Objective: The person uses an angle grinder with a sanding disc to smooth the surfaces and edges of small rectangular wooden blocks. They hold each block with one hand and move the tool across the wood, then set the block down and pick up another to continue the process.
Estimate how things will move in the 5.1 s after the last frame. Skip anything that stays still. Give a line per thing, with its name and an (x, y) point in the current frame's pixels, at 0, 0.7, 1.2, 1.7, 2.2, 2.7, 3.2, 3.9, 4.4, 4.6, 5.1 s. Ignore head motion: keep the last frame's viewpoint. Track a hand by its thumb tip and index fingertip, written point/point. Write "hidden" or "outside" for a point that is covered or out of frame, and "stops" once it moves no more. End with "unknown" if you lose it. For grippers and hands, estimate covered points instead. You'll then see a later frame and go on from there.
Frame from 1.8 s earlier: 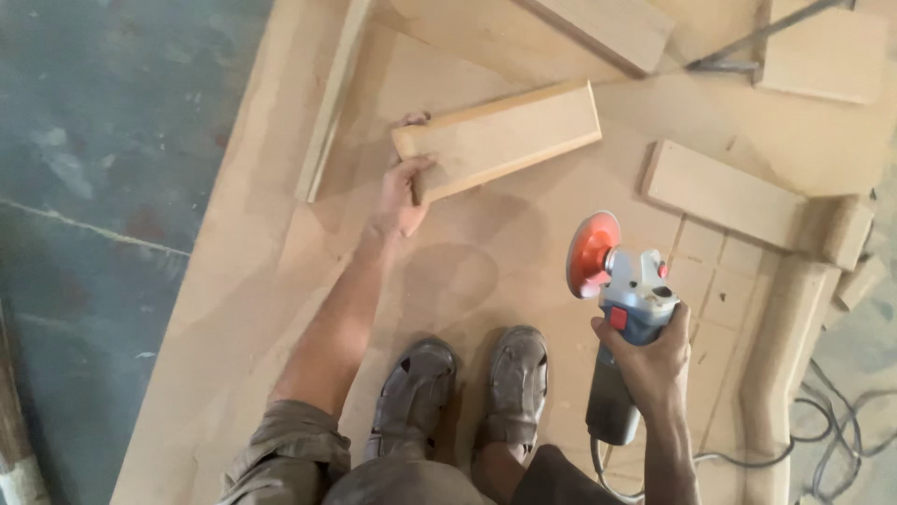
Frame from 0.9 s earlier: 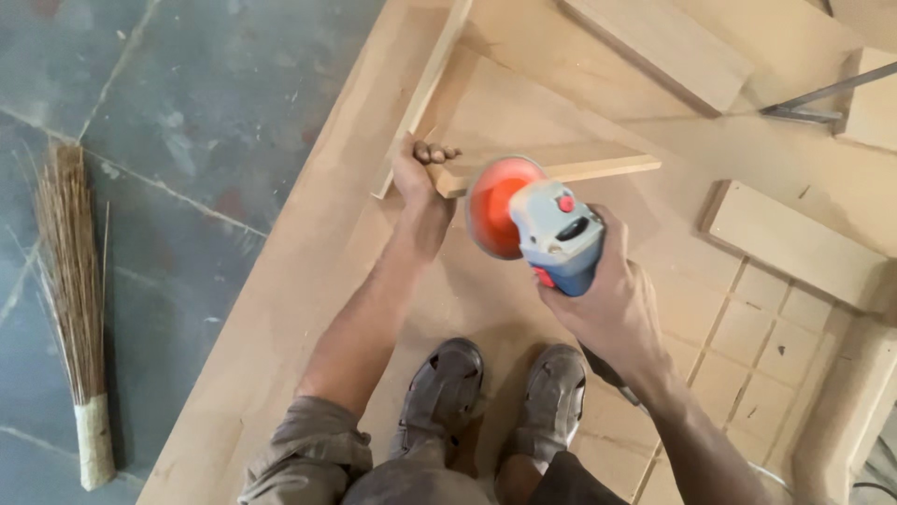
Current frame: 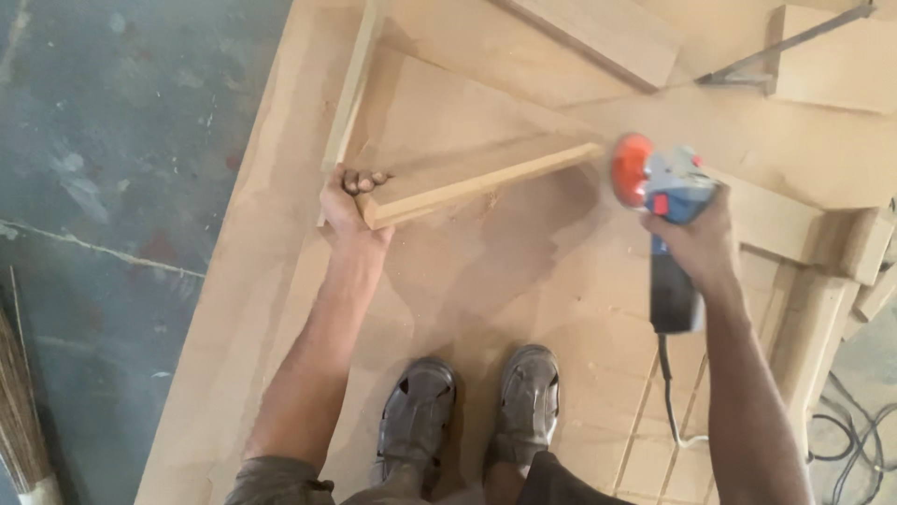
beveled rectangular wooden block: (476, 178) (504, 173) (489, 183) (493, 181) (504, 203) (507, 188) (488, 192) (506, 185) (500, 191) (498, 197) (505, 185)
blue angle grinder with orange sanding disc: (676, 210) (522, 272) (672, 225) (634, 267) (641, 275) (523, 288) (569, 252) (522, 296) (623, 243) (698, 227) (518, 301)
left hand: (343, 170)/(348, 187) (367, 150)/(382, 174) (362, 165)/(371, 186) (340, 178)/(368, 193) (427, 202)/(425, 191) (411, 197)/(415, 203) (407, 198)/(407, 201) (415, 192)/(419, 188) (411, 195)/(411, 190) (410, 201)/(409, 192) (416, 191)/(421, 187)
right hand: (645, 216)/(699, 179) (498, 301)/(544, 212) (644, 233)/(695, 197) (597, 278)/(658, 224) (604, 290)/(660, 239) (503, 319)/(547, 235) (543, 278)/(591, 212) (505, 328)/(549, 249) (595, 258)/(639, 207) (661, 232)/(720, 198) (500, 327)/(547, 251)

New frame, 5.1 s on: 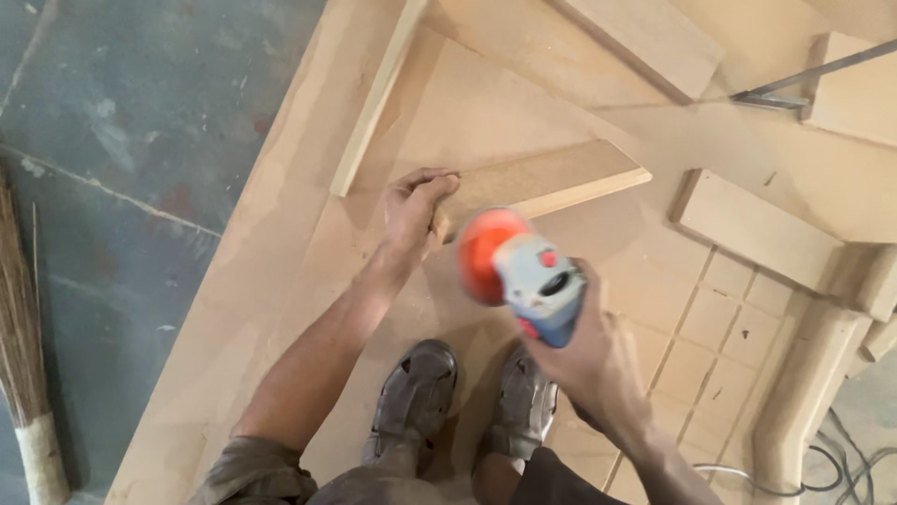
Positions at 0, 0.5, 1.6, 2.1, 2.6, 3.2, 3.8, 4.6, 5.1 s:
beveled rectangular wooden block: (538, 185) (514, 193) (542, 155) (514, 179) (522, 170) (526, 174) (515, 182) (515, 177) (507, 187)
blue angle grinder with orange sanding disc: (544, 300) (680, 239) (557, 232) (690, 254) (507, 276) (654, 271) (594, 256) (506, 273) (682, 219)
left hand: (449, 183)/(453, 180) (437, 185)/(439, 178) (418, 178)/(420, 177) (428, 173)/(430, 168) (428, 170)/(432, 160) (438, 171)/(441, 166) (431, 177)/(435, 170) (431, 177)/(438, 172) (420, 178)/(426, 176)
right hand: (524, 324)/(577, 254) (648, 247)/(705, 214) (542, 260)/(589, 198) (654, 261)/(722, 226) (502, 310)/(539, 241) (621, 278)/(676, 235) (571, 272)/(615, 225) (502, 306)/(534, 237) (655, 229)/(708, 194)

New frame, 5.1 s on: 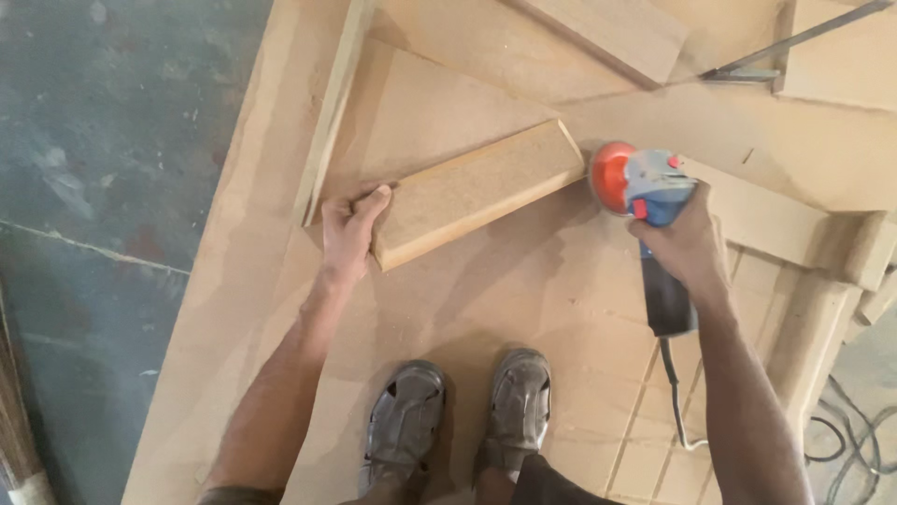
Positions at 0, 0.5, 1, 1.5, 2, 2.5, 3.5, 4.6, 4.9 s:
beveled rectangular wooden block: (476, 192) (456, 185) (452, 183) (436, 206) (463, 180) (466, 170) (465, 184) (459, 205) (452, 199)
blue angle grinder with orange sanding disc: (660, 210) (536, 285) (448, 280) (637, 212) (563, 294) (446, 299) (586, 270) (678, 242) (649, 317)
left hand: (385, 192)/(392, 187) (360, 196)/(369, 190) (353, 200)/(361, 190) (340, 212)/(351, 204) (363, 205)/(374, 202) (363, 202)/(374, 196) (365, 200)/(377, 197) (363, 213)/(371, 205) (371, 218)/(355, 197)
right hand: (633, 223)/(685, 183) (514, 310)/(557, 233) (448, 316)/(477, 244) (611, 221)/(663, 173) (533, 315)/(589, 245) (443, 331)/(469, 247) (552, 280)/(599, 221) (652, 251)/(686, 219) (634, 327)/(634, 285)

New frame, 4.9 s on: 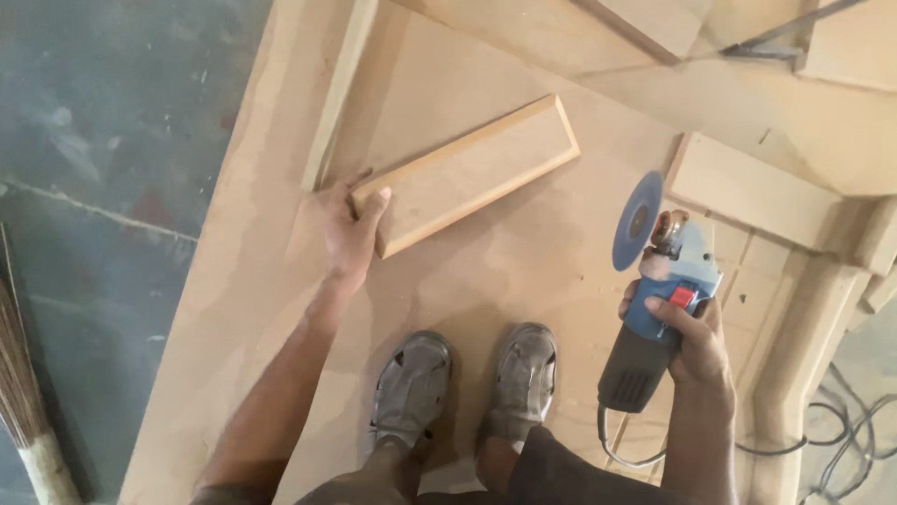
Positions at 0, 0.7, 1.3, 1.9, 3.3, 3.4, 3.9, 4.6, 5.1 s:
beveled rectangular wooden block: (468, 173) (487, 161) (490, 156) (514, 205) (501, 149) (502, 144) (547, 111) (503, 69) (508, 64)
blue angle grinder with orange sanding disc: (666, 295) (685, 326) (672, 314) (673, 333) (678, 352) (679, 350) (722, 365) (688, 316) (665, 283)
left hand: (387, 190)/(371, 169) (424, 236)/(386, 169) (406, 247)/(369, 168) (398, 230)/(424, 162) (473, 255)/(428, 209) (472, 240)/(428, 207) (527, 157)/(537, 158) (506, 137)/(530, 117) (501, 84)/(553, 88)
right hand: (650, 303)/(651, 262) (676, 327)/(674, 298) (665, 316)/(660, 284) (663, 334)/(659, 302) (691, 342)/(674, 317) (706, 337)/(672, 315) (794, 373)/(724, 328) outside (721, 268)/(658, 245)

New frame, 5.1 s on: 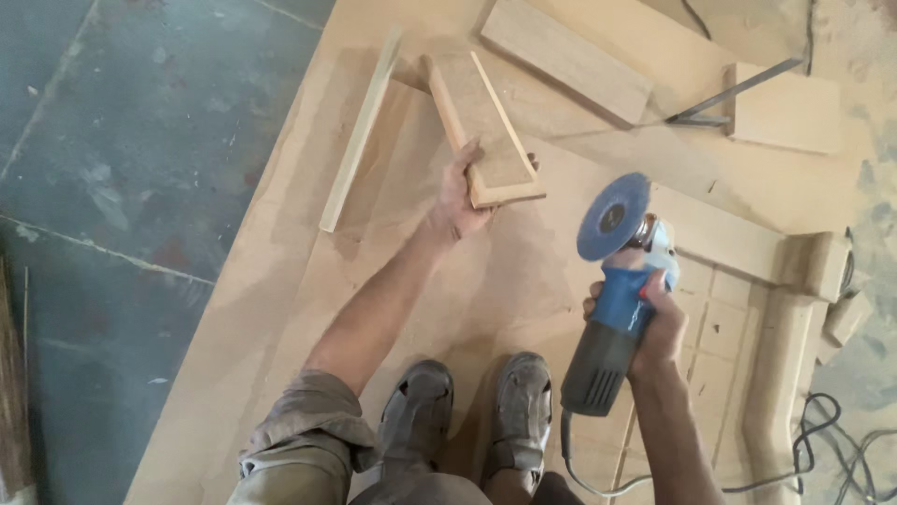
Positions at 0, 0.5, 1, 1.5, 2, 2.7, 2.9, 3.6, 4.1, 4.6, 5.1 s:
blue angle grinder with orange sanding disc: (626, 292) (630, 278) (567, 253) (639, 270) (597, 251) (644, 264) (597, 259) (620, 272) (666, 271) (618, 277) (659, 278)
left hand: (475, 141)/(517, 144) (491, 131)/(521, 139) (498, 135)/(537, 142) (491, 136)/(526, 136) (460, 98)/(526, 110) (455, 108)/(523, 119) (463, 112)/(526, 122) (478, 132)/(526, 144) (484, 140)/(531, 156) (467, 122)/(537, 140) (459, 117)/(535, 130)
right hand: (667, 270)/(617, 263) (588, 279)/(663, 230) (538, 270)/(606, 207) (605, 272)/(678, 236) (558, 269)/(635, 205) (606, 271)/(686, 226) (562, 274)/(636, 207) (580, 283)/(642, 223) (631, 278)/(694, 245) (574, 289)/(659, 226) (620, 280)/(698, 241)

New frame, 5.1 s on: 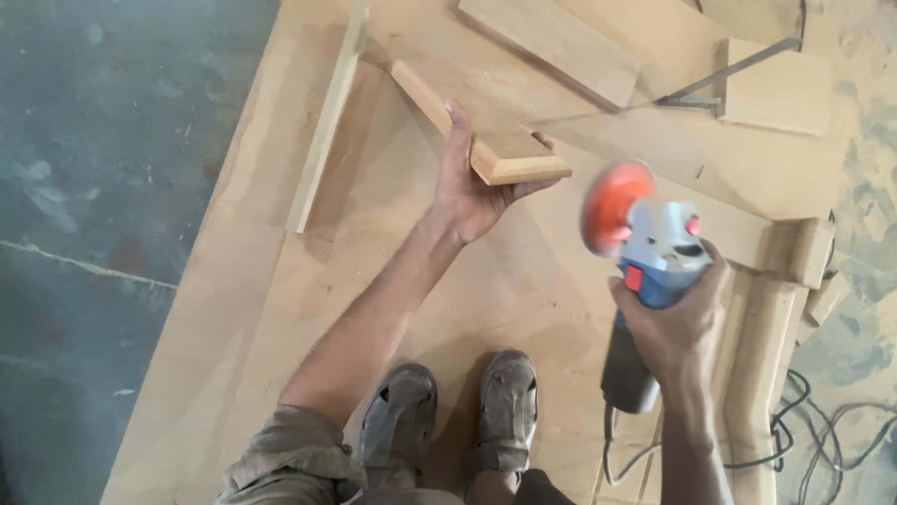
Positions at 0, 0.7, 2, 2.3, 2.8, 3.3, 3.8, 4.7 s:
beveled rectangular wooden block: (479, 121) (473, 125) (465, 135) (467, 131) (470, 132) (473, 127) (475, 133) (464, 140)
blue angle grinder with orange sanding disc: (656, 278) (649, 278) (635, 275) (675, 290) (655, 293) (585, 270) (658, 291) (606, 299)
left hand: (442, 106)/(525, 119) (452, 116)/(522, 128) (459, 139)/(513, 155) (451, 130)/(511, 147) (434, 118)/(513, 135) (437, 111)/(491, 131) (435, 115)/(527, 132) (453, 146)/(524, 167)
right hand: (615, 280)/(697, 239) (607, 287)/(680, 235) (599, 290)/(654, 242) (637, 294)/(685, 267) (606, 302)/(695, 244) (542, 287)/(626, 215) (614, 294)/(691, 253) (572, 325)/(640, 256)

